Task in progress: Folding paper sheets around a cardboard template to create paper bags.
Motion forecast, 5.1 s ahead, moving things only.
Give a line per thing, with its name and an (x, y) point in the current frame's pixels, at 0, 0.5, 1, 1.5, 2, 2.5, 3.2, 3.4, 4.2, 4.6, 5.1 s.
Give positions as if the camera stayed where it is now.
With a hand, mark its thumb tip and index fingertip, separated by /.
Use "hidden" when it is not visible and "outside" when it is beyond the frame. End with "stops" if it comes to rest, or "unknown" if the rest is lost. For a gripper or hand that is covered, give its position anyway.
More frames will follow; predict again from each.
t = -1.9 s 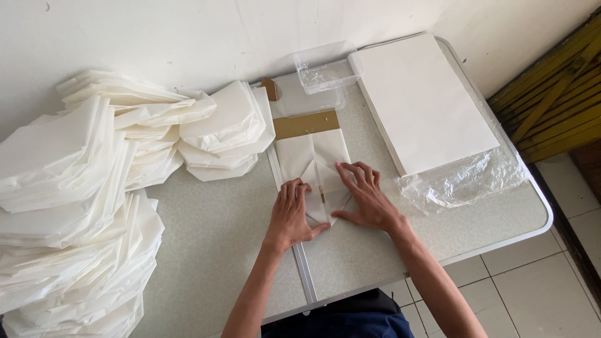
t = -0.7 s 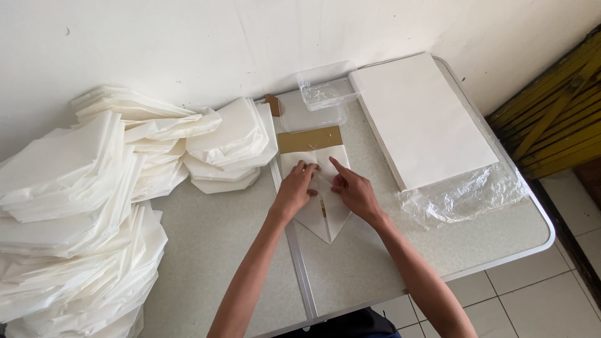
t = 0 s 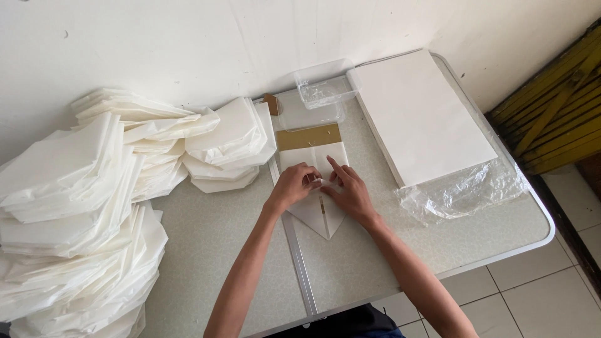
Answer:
left hand: (322, 185)/(320, 179) (321, 178)/(319, 175) (316, 181)/(318, 179) (326, 195)/(323, 193) (327, 203)/(326, 203) (331, 203)/(327, 203) (319, 208)/(326, 194) (316, 206)/(325, 195) (315, 201)/(314, 182) (309, 200)/(308, 191) (308, 198)/(312, 194)
right hand: (323, 188)/(329, 158) (321, 191)/(324, 164) (316, 198)/(312, 173) (330, 204)/(340, 152) (328, 206)/(341, 153) (328, 208)/(340, 154) (333, 196)/(333, 165) (336, 191)/(333, 166) (338, 189)/(333, 162) (340, 190)/(341, 160) (338, 191)/(331, 171)

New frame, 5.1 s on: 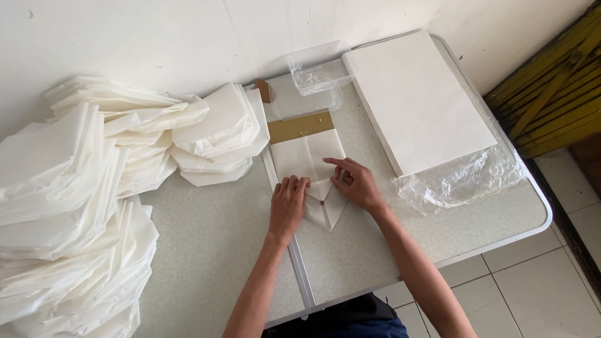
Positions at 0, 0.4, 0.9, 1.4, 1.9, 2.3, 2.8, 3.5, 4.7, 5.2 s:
left hand: (304, 188)/(308, 184) (312, 190)/(314, 188) (311, 200)/(319, 194) (327, 222)/(323, 190) (321, 200)/(319, 192) (314, 196)/(319, 192) (315, 196)/(319, 190) (316, 195)/(319, 190) (320, 200)/(312, 177) (323, 199)/(307, 175)
right hand: (334, 180)/(327, 160) (332, 185)/(319, 171) (337, 194)/(326, 182) (334, 221)/(326, 191) (333, 232)/(325, 212) (332, 236)/(328, 232) (328, 234)/(320, 234) (331, 214)/(318, 209) (333, 195)/(330, 174) (325, 195)/(323, 170)

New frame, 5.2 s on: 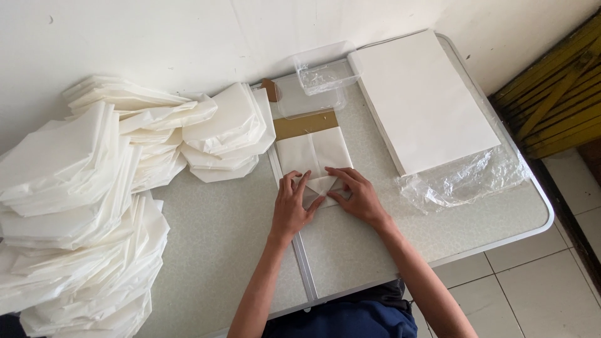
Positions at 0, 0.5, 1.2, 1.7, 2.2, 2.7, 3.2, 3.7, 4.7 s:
gold cardboard template: (314, 159) (314, 159) (314, 159) (314, 159) (317, 164) (325, 164) (329, 146) (325, 143) (312, 188)
folded white paper bag: (316, 170) (316, 171) (315, 168) (318, 173) (320, 174) (329, 176) (332, 161) (327, 157) (327, 186)
left hand: (325, 198)/(311, 174) (326, 196)/(308, 183) (319, 201)/(318, 204) (320, 212)/(308, 196) (323, 205)/(290, 187) (333, 209)/(303, 182) (318, 201)/(309, 187) (307, 195)/(306, 188) (276, 187)/(271, 204)
right hand: (328, 193)/(326, 169) (325, 191)/(329, 166) (329, 202)/(324, 182) (340, 199)/(367, 156) (344, 199)/(391, 152) (357, 198)/(382, 149) (369, 187)/(381, 154) (362, 185)/(358, 177) (364, 156)/(354, 141)

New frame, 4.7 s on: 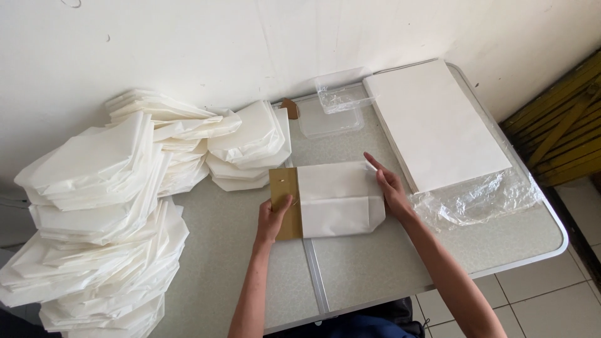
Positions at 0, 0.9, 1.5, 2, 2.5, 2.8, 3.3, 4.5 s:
gold cardboard template: (326, 201) (314, 184) (328, 197) (332, 202) (332, 202) (333, 202) (335, 205) (336, 206)
folded white paper bag: (341, 199) (331, 178) (407, 69) (256, 135) (245, 139) (243, 136) stops
left hand: (292, 197)/(286, 214) (285, 196)/(288, 207) (292, 196)/(280, 185) (300, 195)/(283, 184) (300, 195)/(281, 185) (300, 195)/(282, 182) (307, 196)/(287, 182) (306, 196)/(289, 183)
right hand: (378, 171)/(368, 157) (365, 155)/(359, 160) (451, 65)/(452, 91) (282, 145)/(259, 139) (242, 164)/(227, 151) (231, 161)/(221, 146) (356, 142)/(352, 127) (359, 107)/(359, 95)

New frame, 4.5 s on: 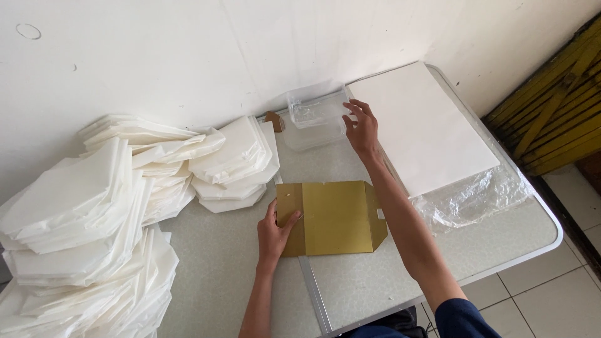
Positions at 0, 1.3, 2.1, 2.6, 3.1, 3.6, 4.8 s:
gold cardboard template: (331, 219) (331, 218) (331, 218) (331, 218) (331, 217) (333, 220) (324, 232)
white paper sheet: (423, 128) (423, 128) (423, 128) (423, 128) (423, 130) (436, 133) (326, 186)
clear plastic lid: (313, 131) (314, 121) (322, 121) stops
left hand: (299, 212)/(280, 199) (300, 212)/(280, 200) (299, 212)/(283, 198) (300, 210)/(281, 199) (298, 213)/(280, 200) (301, 220)/(284, 202) (286, 217)/(277, 205)
right hand: (345, 115)/(344, 103) (310, 145)/(299, 138) (341, 123)/(350, 98) (351, 124)/(371, 94) (378, 149)/(379, 130) (405, 137)/(408, 125) (356, 198)/(330, 181)

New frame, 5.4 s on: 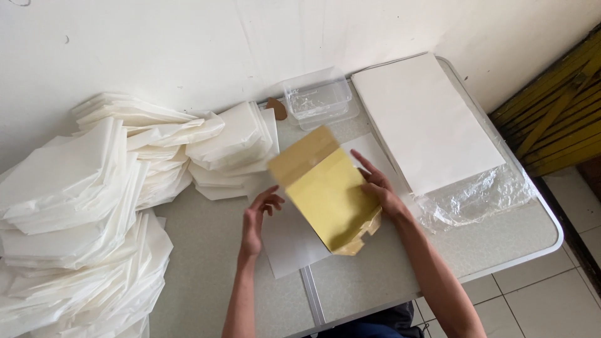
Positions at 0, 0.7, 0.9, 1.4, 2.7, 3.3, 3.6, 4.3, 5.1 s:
white paper sheet: (305, 221) (327, 210) stops
left hand: (241, 212)/(278, 188) (296, 209)/(295, 196) (296, 211)/(290, 192) (297, 208)/(289, 189) (298, 200)/(285, 184) (305, 204)/(287, 183) stops
right hand: (361, 188)/(351, 149) (347, 184)/(360, 160) (341, 191)/(355, 160) (346, 186)/(353, 159) (349, 181)/(356, 151) (356, 179)/(361, 153) (358, 186)/(362, 161) stops

